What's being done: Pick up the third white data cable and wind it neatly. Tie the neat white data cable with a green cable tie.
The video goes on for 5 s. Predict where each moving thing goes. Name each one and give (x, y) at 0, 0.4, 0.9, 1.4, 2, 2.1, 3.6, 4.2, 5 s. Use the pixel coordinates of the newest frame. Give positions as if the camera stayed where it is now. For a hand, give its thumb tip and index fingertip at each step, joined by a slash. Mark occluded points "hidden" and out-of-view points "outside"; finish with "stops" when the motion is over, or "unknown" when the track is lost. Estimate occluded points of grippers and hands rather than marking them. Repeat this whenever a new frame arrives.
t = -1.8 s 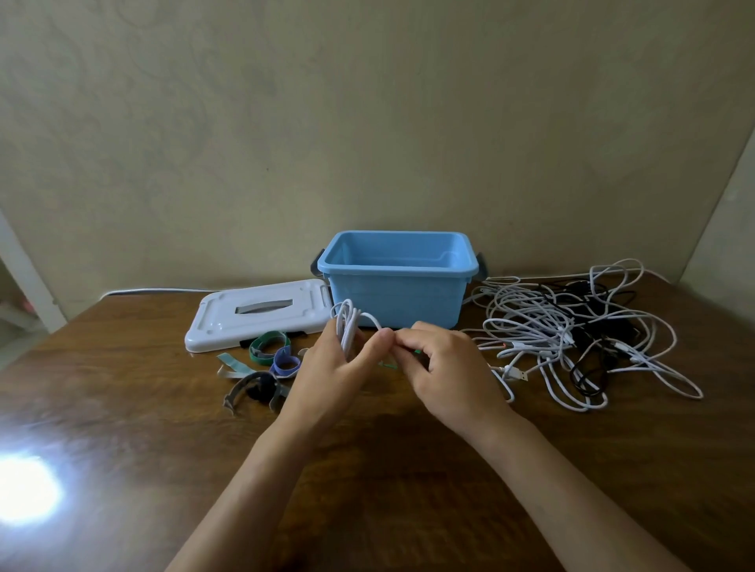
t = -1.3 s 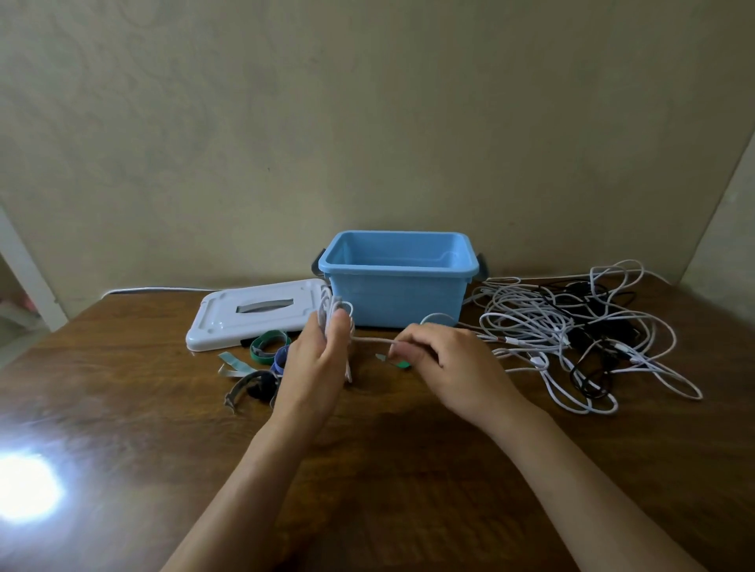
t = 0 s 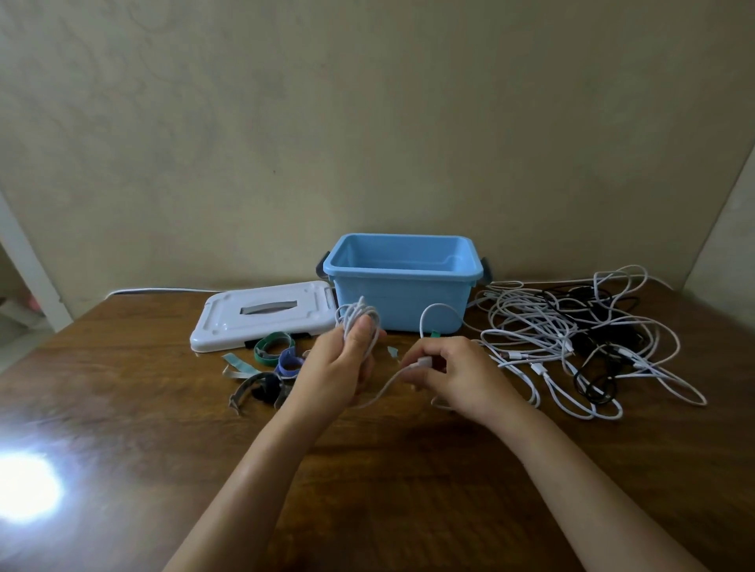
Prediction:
white data cable: (355, 323) (392, 344) (377, 338) (363, 333) (362, 333) (361, 332) (364, 328) (382, 332) (377, 335)
green cable tie: (413, 351) (413, 351) (413, 351) (413, 351) (413, 351) (413, 351) (419, 341) (386, 350) (372, 346)
white data cable: (439, 330) (439, 330) (439, 330) (456, 372) (485, 370) (485, 372) (506, 369) stops
left hand: (370, 316)/(387, 345) (403, 344)/(403, 382) (391, 340)/(394, 365) (381, 335)/(375, 369) (377, 333)/(372, 355) (376, 331)/(372, 354) (380, 330)/(387, 350) (384, 356)/(388, 375) (384, 353)/(386, 367)
right hand: (399, 371)/(401, 367) (402, 357)/(409, 342) (389, 373)/(400, 340) (460, 365)/(462, 366) (502, 370)/(499, 350) (503, 382)/(489, 347) (403, 329)/(384, 333) (377, 352)/(377, 359) (377, 356)/(376, 357)

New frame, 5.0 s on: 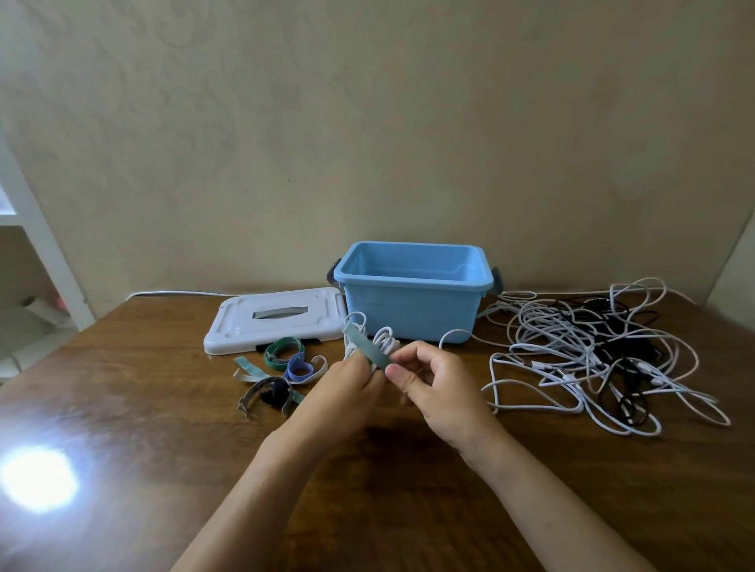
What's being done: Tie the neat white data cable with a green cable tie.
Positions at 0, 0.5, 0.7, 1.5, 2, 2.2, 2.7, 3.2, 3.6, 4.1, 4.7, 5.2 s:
white data cable: (385, 343) (404, 344) (397, 345) (391, 346) (374, 350) (383, 354) (374, 350) (386, 350) (404, 350) (382, 339) (423, 386) (426, 408)
green cable tie: (375, 355) (386, 344) (371, 337) (382, 354) (444, 329) (437, 349) (436, 352) (405, 397) (405, 403) (380, 369) (408, 382) (411, 400)
left hand: (392, 361)/(393, 375) (401, 346)/(408, 380) (388, 336)/(401, 357) (381, 330)/(385, 367) (386, 337)/(379, 368) (386, 339)/(381, 376) (362, 330)/(372, 366) (377, 341)/(387, 373) (400, 348)/(399, 384) (364, 327)/(383, 349) (418, 364)/(407, 385) (426, 390)/(424, 390)
right hand: (384, 364)/(383, 365) (398, 351)/(401, 369) (398, 360)/(395, 362) (399, 373)/(395, 381) (456, 326)/(465, 319) (438, 341)/(425, 330) (434, 351)/(433, 340) (390, 372)/(387, 369) (394, 370)/(395, 379) (387, 375)/(387, 381) (436, 358)/(411, 365) (417, 368)/(412, 365)

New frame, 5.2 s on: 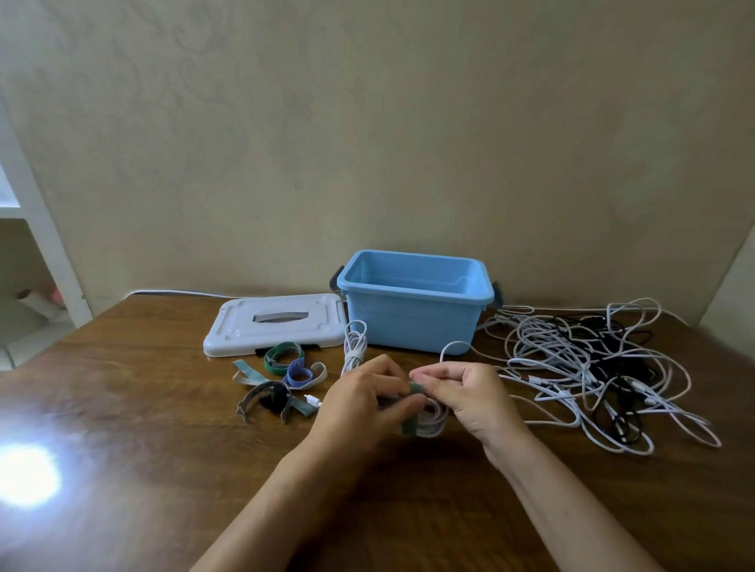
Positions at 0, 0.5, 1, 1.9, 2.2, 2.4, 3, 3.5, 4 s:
white data cable: (425, 419) (424, 424) (420, 428) (410, 424) (408, 427) (404, 427) (398, 431) (406, 438) (399, 435)
green cable tie: (410, 410) (413, 405) (414, 407) (405, 416) (400, 415) (400, 413) (397, 415) (400, 422) (399, 422)
left hand: (426, 401)/(424, 401) (418, 400)/(413, 406) (418, 399)/(416, 411) (404, 382)/(405, 388) (395, 377)/(396, 387) (391, 375)/(395, 384) (396, 373)/(397, 380) (405, 378)/(406, 387) (404, 379)/(404, 389)
right hand: (417, 379)/(412, 375) (415, 383)/(420, 370) (417, 380)/(422, 375) (410, 386)/(403, 387) (405, 399)/(397, 396) (405, 405)/(396, 400) (402, 409)/(395, 412) (403, 426)/(403, 402) (408, 427)/(394, 402)

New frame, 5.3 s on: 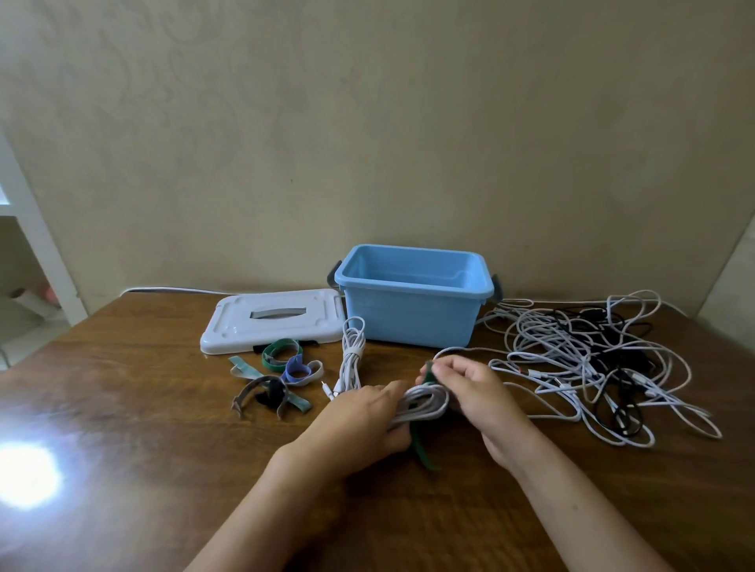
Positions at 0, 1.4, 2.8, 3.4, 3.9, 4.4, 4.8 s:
white data cable: (413, 405) (411, 364) (420, 403) (433, 428) (426, 419) (430, 427) (396, 397)
green cable tie: (419, 434) (403, 374) (409, 407) (424, 407) (419, 403) (421, 409) (391, 394)
left hand: (411, 421)/(408, 392) (417, 388)/(407, 387) (417, 367)/(431, 401) (432, 402)/(417, 413) (424, 395)/(411, 398) (430, 402)/(437, 399) (392, 378)/(386, 391)
right hand: (436, 361)/(421, 370) (408, 360)/(428, 366) (430, 383)/(415, 374) (423, 363)/(426, 320) (422, 353)/(433, 306) (415, 361)/(421, 310) (388, 425)/(393, 369)

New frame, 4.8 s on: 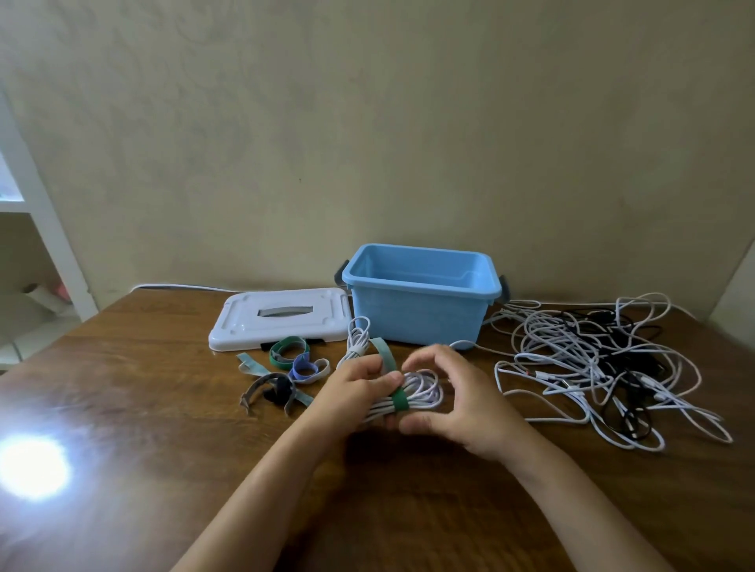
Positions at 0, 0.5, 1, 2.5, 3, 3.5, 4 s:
white data cable: (403, 396) (397, 402) (407, 399) (415, 388) (421, 387) stops
green cable tie: (399, 393) (393, 396) (394, 393) (404, 386) (409, 388) (418, 387) (420, 386)
left hand: (400, 377)/(394, 390) (397, 373)/(392, 389) (401, 369)/(396, 391) (398, 375)/(404, 376) (406, 379)/(411, 374) (415, 383)/(421, 376) (420, 390)/(418, 380)
right hand: (395, 424)/(401, 368) (393, 415)/(391, 389) (395, 408)/(397, 389) (403, 405)/(413, 364) (411, 401)/(417, 378) (417, 392)/(420, 374) (424, 374)/(420, 371)

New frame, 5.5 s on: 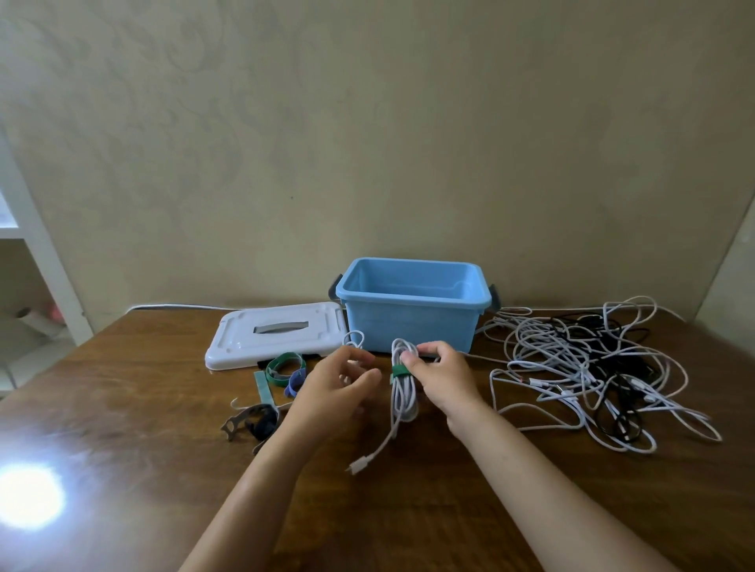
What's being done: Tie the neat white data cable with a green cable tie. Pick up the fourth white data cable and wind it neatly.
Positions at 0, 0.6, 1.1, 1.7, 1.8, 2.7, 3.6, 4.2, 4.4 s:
white data cable: (402, 387) (373, 378) (377, 371) (378, 369) (378, 369) (378, 369) (378, 369) (378, 369) hidden
green cable tie: (401, 369) (371, 366) (374, 367) (379, 369) (379, 369) (379, 369) (379, 369) (379, 369) hidden
white data cable: (512, 403) (512, 403) (512, 403) (485, 384) (468, 381) (519, 401) (504, 435) (476, 438) (485, 429)
left hand: (375, 370)/(376, 361) (366, 372)/(373, 355) (393, 381)/(397, 352) (443, 408)/(441, 358) (443, 405)/(443, 363) (449, 415)/(451, 367) (428, 384)/(433, 390) (394, 368)/(387, 345) (396, 375)/(405, 359)
right hand: (404, 348)/(413, 347) (376, 358)/(386, 349) (474, 344)/(465, 339) (487, 370)/(484, 365) (459, 370)/(456, 366) (534, 327)/(526, 316) (508, 351)/(504, 320) (523, 457)/(508, 426) (535, 411)/(520, 402)

